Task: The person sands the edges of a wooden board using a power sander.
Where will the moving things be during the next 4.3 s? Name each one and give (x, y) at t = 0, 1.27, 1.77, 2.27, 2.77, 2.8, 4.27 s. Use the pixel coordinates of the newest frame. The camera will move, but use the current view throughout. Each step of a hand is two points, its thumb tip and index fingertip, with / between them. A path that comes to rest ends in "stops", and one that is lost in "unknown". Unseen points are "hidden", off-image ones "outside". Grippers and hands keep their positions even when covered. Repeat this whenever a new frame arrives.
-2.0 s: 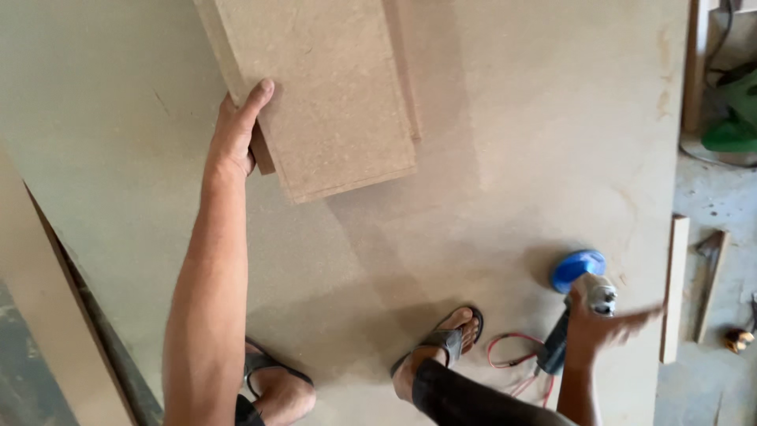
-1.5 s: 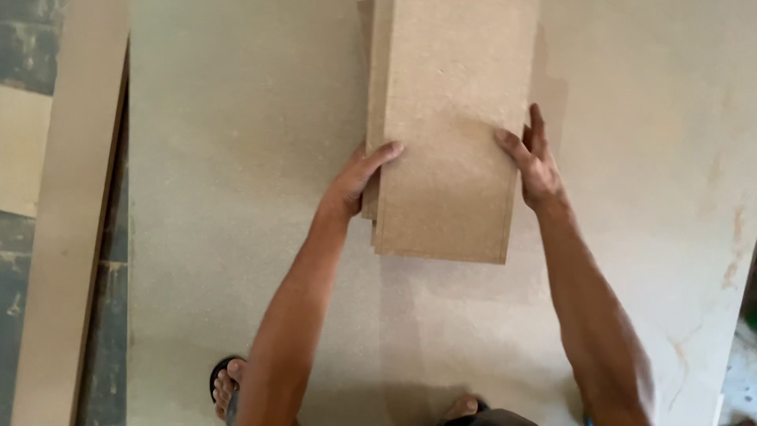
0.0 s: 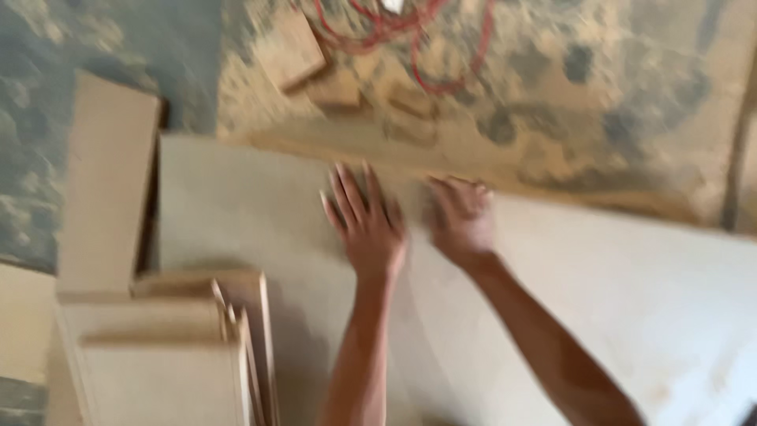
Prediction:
red and white extension socket: (393, 5) hidden outside outside outside outside outside
left hand: (387, 196)/(364, 165) (568, 303)/(574, 282) outside outside outside outside outside
right hand: (429, 196)/(433, 165) outside outside outside outside outside outside

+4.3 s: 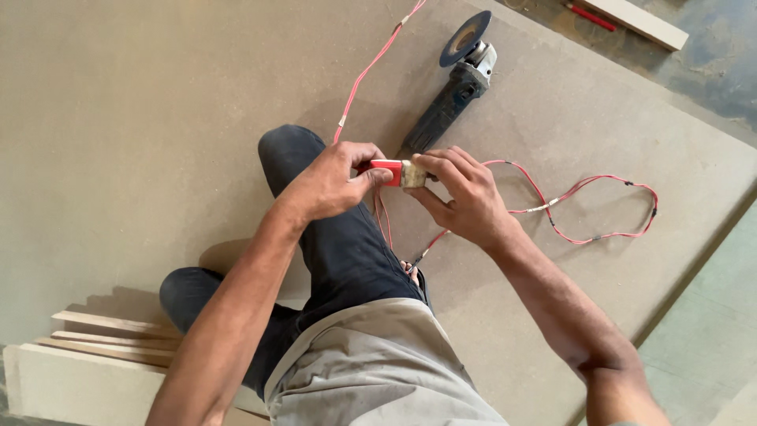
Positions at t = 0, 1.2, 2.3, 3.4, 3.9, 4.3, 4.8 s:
angle grinder sander with blue disc: (459, 89) (552, 85) (363, 114) (183, 162) (157, 194) (156, 179) (205, 103)
rectangular MDF board: (89, 391) (105, 301) (153, 224) (137, 189) (129, 188) (137, 184) (149, 185)
red and white extension socket: (383, 173) hidden (423, 229) stops
white plug on red cord: (414, 174) hidden hidden (464, 210) stops
left hand: (388, 176)/(385, 176) (145, 306)/(118, 339) (163, 234)/(119, 240) (152, 220)/(119, 215) (139, 221)/(113, 216) (147, 220)/(123, 213) (152, 222)/(119, 217)
right hand: (408, 188)/(417, 161) (504, 78)/(517, 98) (365, 126)/(362, 103) (211, 180)/(204, 139) (200, 204)/(187, 167) (197, 191)/(185, 153) (227, 130)/(232, 87)

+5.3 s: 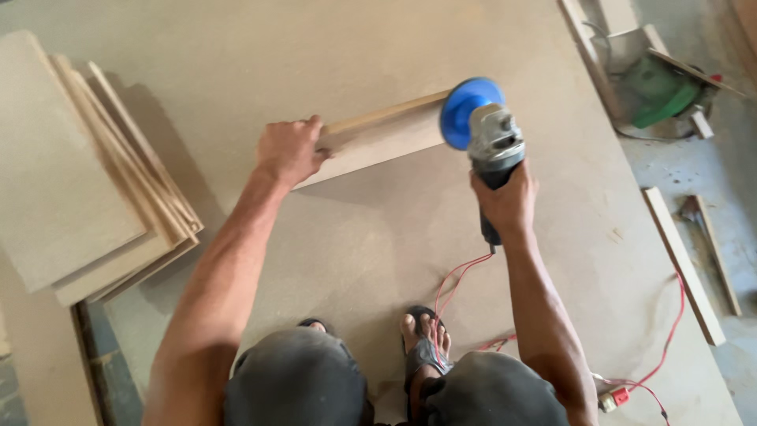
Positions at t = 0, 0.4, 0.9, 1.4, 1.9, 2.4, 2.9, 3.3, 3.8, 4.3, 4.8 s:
angle grinder sander with blue disc: (494, 148) (401, 164) (456, 147) (548, 140) (418, 167) (434, 162) (546, 144) (462, 158) (461, 153) (544, 139) (427, 165)
rectangular MDF board: (384, 138) (392, 133) (389, 136) (388, 134) (402, 134) (398, 135) (391, 138) (398, 137) (396, 138) (405, 132) (403, 138)
left hand: (332, 158)/(314, 131) (327, 156)/(314, 134) (330, 158)/(312, 133) (329, 161)/(310, 137) (340, 157)/(322, 140) (337, 160)/(316, 139) (334, 162)/(311, 137) (339, 162)/(321, 141) (336, 163)/(321, 150) stops
right hand: (472, 171)/(504, 149) (398, 198)/(425, 171) (445, 175)/(474, 155) (521, 160)/(551, 146) (414, 199)/(442, 175) (427, 195)/(457, 169) (519, 168)/(551, 156) (450, 187)/(481, 165) (454, 186)/(486, 163) (521, 169)/(555, 148) (432, 201)/(460, 175)

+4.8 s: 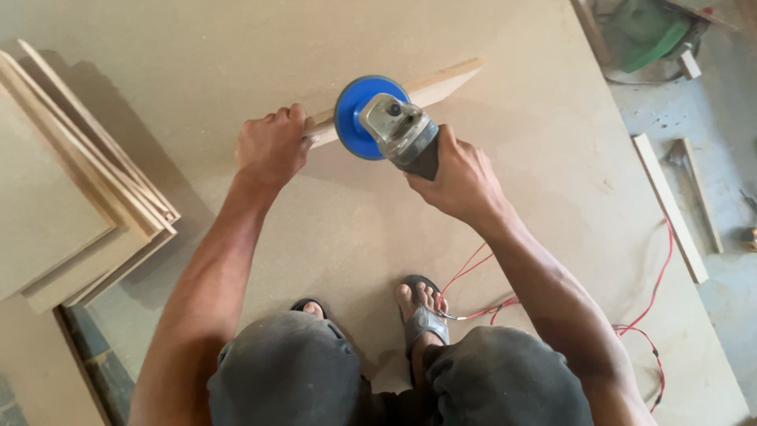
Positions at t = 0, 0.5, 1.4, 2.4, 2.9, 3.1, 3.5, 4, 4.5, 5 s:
angle grinder sander with blue disc: (405, 136) (557, 92) (416, 94) (380, 112) (486, 74) (460, 85) (372, 109) (473, 80) (475, 86) (376, 115)
rectangular MDF board: (378, 109) (371, 109) (357, 98) (364, 97) (354, 103) (351, 102) (359, 95) (357, 100) (360, 99) (363, 94)
left hand: (309, 144)/(294, 124) (305, 142)/(286, 132) (307, 120)/(279, 90) (302, 116)/(283, 82) (302, 124)/(276, 87) (299, 121)/(276, 85) (301, 117)/(280, 83) (301, 122)/(275, 81) (304, 119)/(274, 83) (301, 118)/(281, 83)
right hand: (412, 175)/(440, 144) (531, 119)/(563, 95) (410, 131)/(438, 102) (385, 146)/(408, 108) (459, 105)/(489, 84) (440, 117)/(471, 90) (376, 145)/(398, 103) (454, 112)/(483, 87) (447, 116)/(475, 96) (382, 148)/(404, 106)

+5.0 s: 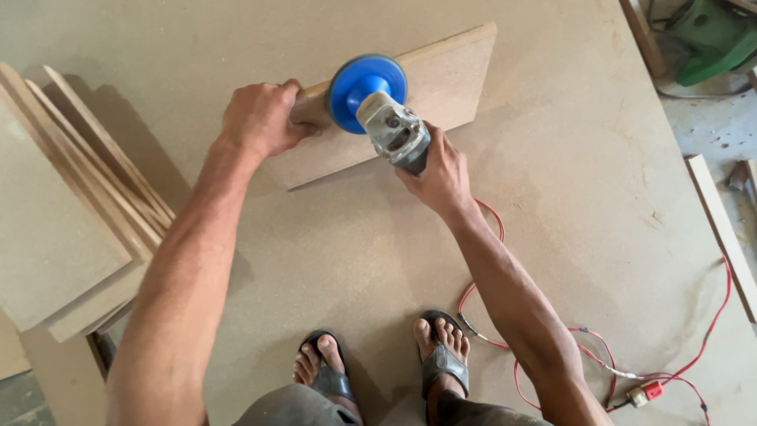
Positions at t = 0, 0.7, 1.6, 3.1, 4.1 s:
angle grinder sander with blue disc: (394, 133) (571, 89) (404, 110) (410, 136) (430, 138)
left hand: (315, 135)/(295, 99) (312, 136)/(280, 91) (317, 136)/(294, 99) (325, 143)/(303, 112) (334, 144)/(312, 120)
right hand: (400, 167)/(424, 124) (537, 108)/(574, 92) (412, 150)/(434, 104) (414, 173)/(439, 136) (424, 182)/(453, 147)

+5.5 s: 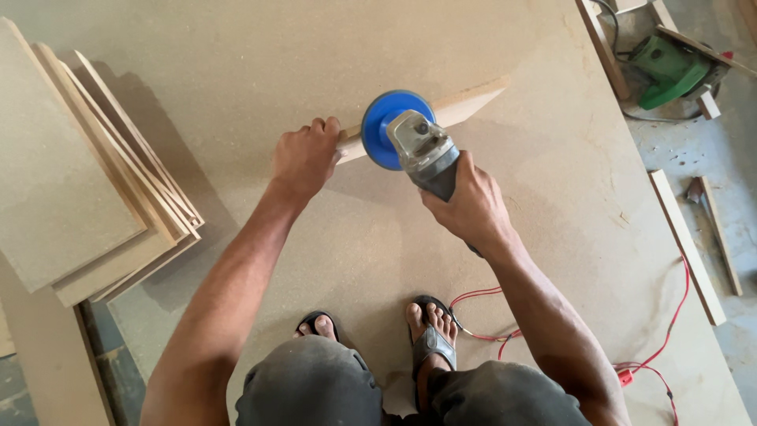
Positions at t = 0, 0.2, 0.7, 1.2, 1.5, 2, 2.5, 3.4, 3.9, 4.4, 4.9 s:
angle grinder sander with blue disc: (423, 151) (427, 158) (592, 117) (525, 142) (441, 160) (544, 136) (468, 141) (537, 108) (532, 128) (408, 143) (558, 108)
rectangular MDF board: (405, 124) (406, 126) (408, 127) (411, 129) (416, 127) (406, 130) (394, 128) stops
left hand: (336, 156)/(327, 137) (340, 157)/(329, 137) (342, 159)/(325, 151) (345, 150)/(331, 145) (337, 150)/(332, 144) (341, 154)/(326, 146) (338, 156)/(315, 140) (330, 152)/(303, 115) (334, 146)/(309, 115) (336, 146)/(319, 114) (336, 149)/(310, 115)
right hand: (424, 191)/(454, 168) (428, 196)/(458, 167) (565, 143)/(598, 124) (509, 180)/(540, 149) (443, 202)/(472, 171) (518, 172)/(554, 148) (461, 183)/(488, 157) (514, 139)/(540, 118) (514, 142)/(519, 139) (412, 179)/(436, 152) (530, 130)/(557, 119)

